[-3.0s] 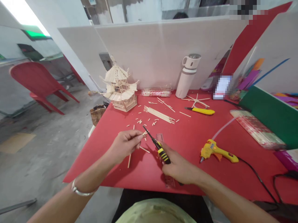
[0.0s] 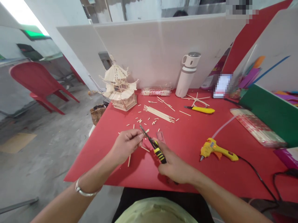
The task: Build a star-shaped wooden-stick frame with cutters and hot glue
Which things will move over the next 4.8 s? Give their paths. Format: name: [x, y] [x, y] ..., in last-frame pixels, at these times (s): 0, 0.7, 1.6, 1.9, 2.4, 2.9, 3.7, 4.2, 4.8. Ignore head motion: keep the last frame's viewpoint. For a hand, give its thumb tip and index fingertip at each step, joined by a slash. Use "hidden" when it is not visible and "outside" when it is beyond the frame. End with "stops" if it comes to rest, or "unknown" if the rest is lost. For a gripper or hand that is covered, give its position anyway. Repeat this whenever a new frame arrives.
black and yellow cutters: [156, 148] [162, 143] hidden hidden [156, 146] [158, 147] [160, 149] [161, 148] [157, 149]
left hand: [148, 136]/[141, 143] [144, 129]/[142, 133] [147, 135]/[142, 140] [148, 137]/[143, 141] [147, 136]/[145, 141] [145, 134]/[140, 141] [148, 131]/[143, 136] [151, 132]/[147, 135] [149, 135]/[145, 139]
right hand: [162, 172]/[151, 152] [169, 156]/[155, 147] unknown

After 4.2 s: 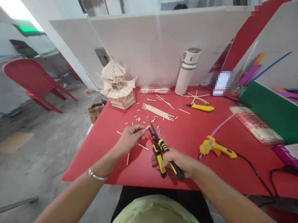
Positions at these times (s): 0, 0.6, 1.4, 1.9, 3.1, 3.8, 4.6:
left hand: [150, 130]/[146, 134] [147, 133]/[143, 137] [143, 133]/[139, 142] [146, 136]/[140, 144] [147, 133]/[143, 134] [147, 135]/[142, 139] [146, 136]/[140, 143]
right hand: [164, 165]/[157, 156] [159, 166]/[151, 150] [158, 162]/[149, 143] [160, 164]/[150, 144] [161, 166]/[156, 155] [161, 166]/[152, 153] [159, 164]/[149, 143]

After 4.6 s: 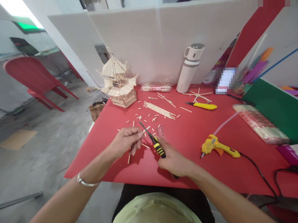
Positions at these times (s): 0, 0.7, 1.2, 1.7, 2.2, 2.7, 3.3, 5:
black and yellow cutters: [157, 146] [159, 150] [164, 145] [164, 143] [172, 129] [188, 121] stops
thin wooden stick: [144, 131] [142, 132] [142, 125] [143, 125] [144, 122] [143, 123] [144, 122] hidden
left hand: [147, 134]/[141, 141] [144, 133]/[139, 140] [145, 128]/[142, 132] [145, 128]/[141, 134] [143, 124]/[141, 128] [141, 123]/[141, 127] [143, 125]/[142, 128] [186, 92]/[186, 94]
right hand: [161, 163]/[150, 141] [164, 172]/[159, 159] [171, 159]/[157, 150] [170, 157]/[157, 148] [173, 143]/[173, 128] [188, 129]/[182, 115] [146, 120]/[147, 123] [190, 88]/[191, 84]

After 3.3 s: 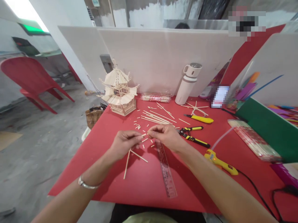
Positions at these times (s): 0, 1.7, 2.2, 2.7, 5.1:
left hand: [144, 138]/[142, 141] [185, 104]/[184, 106] [183, 104]/[184, 105] [186, 103]/[183, 104] unknown
right hand: [147, 133]/[147, 136] [188, 100]/[189, 97] [188, 101]/[187, 101] [191, 101]/[187, 102] [192, 100]/[195, 99]

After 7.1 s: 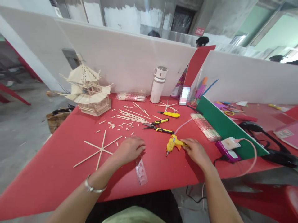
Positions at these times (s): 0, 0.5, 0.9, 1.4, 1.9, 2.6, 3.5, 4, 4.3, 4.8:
black and yellow cutters: [158, 126] [162, 126] [157, 109] [148, 113] stops
large six-spoke wooden stick star: [101, 149] [101, 149] [101, 149] [101, 149] [101, 149] [107, 129] [92, 136] [112, 123] [106, 133] [100, 150]
yellow hot glue gun: [175, 143] [168, 145] [164, 140] [169, 139] [163, 137] stops
right hand: [185, 146]/[179, 141] [180, 147]/[174, 143] [176, 141]/[171, 137] [152, 131]/[149, 131] [112, 157]/[115, 156] [110, 142]/[116, 148] [92, 150]/[102, 156] [109, 141]/[116, 146] [107, 148]/[114, 154] [110, 158]/[108, 165]

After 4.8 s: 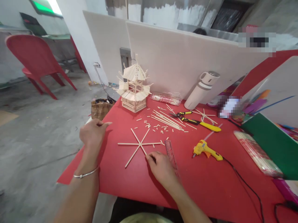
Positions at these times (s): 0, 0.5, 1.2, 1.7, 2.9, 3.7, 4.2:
large six-spoke wooden stick star: [140, 144] [139, 150] stops
clear pink plastic ruler: [171, 157] [171, 157] [174, 160] [166, 146] stops
left hand: [110, 122]/[103, 129] [126, 126]/[121, 133] [133, 133]/[131, 136] [137, 142]/[136, 146] [135, 140]/[137, 145] [134, 139]/[135, 144] [134, 141]/[134, 144]
right hand: [149, 155]/[147, 162] [148, 161]/[150, 168] [177, 158]/[175, 157] [169, 131]/[168, 131] [142, 150]/[140, 153] [148, 157]/[146, 159] [163, 155]/[160, 154]

